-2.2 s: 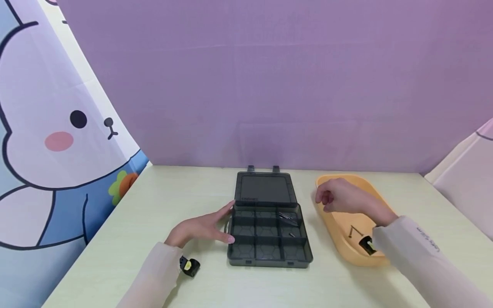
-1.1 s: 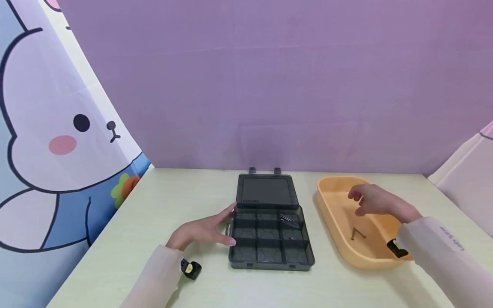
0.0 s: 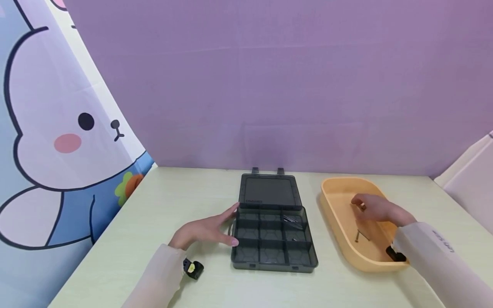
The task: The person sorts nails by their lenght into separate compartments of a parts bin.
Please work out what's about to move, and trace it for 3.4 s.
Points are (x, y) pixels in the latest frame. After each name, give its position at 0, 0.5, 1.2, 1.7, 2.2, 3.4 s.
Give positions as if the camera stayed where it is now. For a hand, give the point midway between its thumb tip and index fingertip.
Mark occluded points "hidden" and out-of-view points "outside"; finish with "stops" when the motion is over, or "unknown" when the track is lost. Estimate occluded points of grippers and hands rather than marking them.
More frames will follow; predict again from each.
right hand: (354, 211) (350, 213) (353, 217) (355, 220) (363, 216) (350, 212)

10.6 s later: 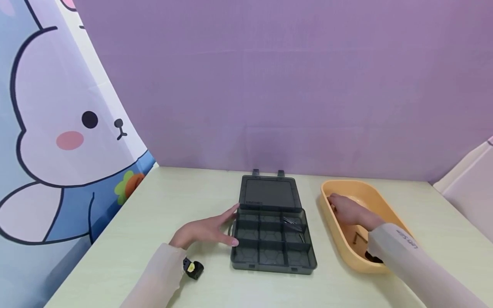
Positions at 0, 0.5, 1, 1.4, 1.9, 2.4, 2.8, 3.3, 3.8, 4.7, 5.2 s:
small metal nail: hidden hidden hidden hidden hidden (347, 211) (342, 209) (339, 208) (324, 213) (297, 222) (295, 226)
right hand: (324, 209) (326, 216) (335, 223) (341, 222) (347, 219) (347, 213) (344, 211) (339, 210) (325, 214) (298, 222) (296, 226)

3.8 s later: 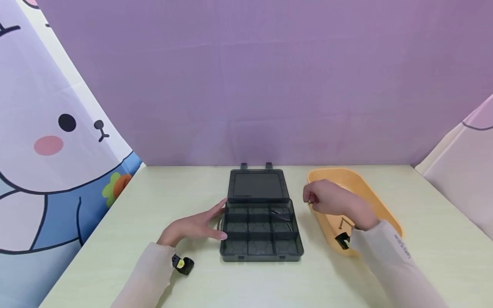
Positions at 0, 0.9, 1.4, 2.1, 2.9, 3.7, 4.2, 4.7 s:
small metal nail: (310, 203) (285, 214) (283, 217) (285, 227) stops
right hand: (310, 204) (285, 214) (283, 217) (284, 214) (326, 212) (348, 206) (348, 204) (340, 210)

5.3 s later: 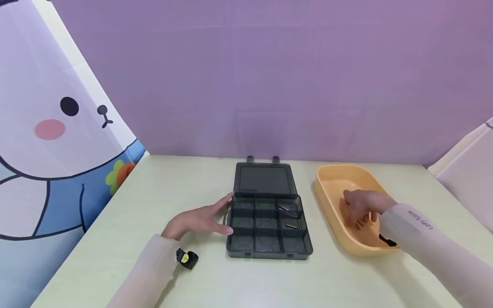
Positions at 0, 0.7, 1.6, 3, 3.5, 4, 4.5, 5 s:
small metal nail: (357, 225) hidden hidden (347, 193) (351, 190) (338, 197) (322, 201) (306, 204)
right hand: (350, 219) (349, 209) (342, 206) (347, 196) (350, 193) (337, 200) (321, 203) (306, 207)

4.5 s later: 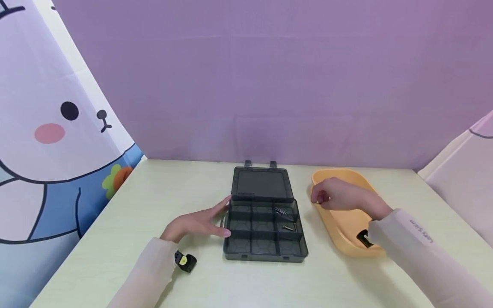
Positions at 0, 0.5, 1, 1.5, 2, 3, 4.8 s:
small metal nail: (317, 203) (302, 206) (293, 213) (286, 215) (289, 226) stops
right hand: (317, 205) (302, 209) (294, 215) (286, 216) (285, 215) (303, 207) unknown

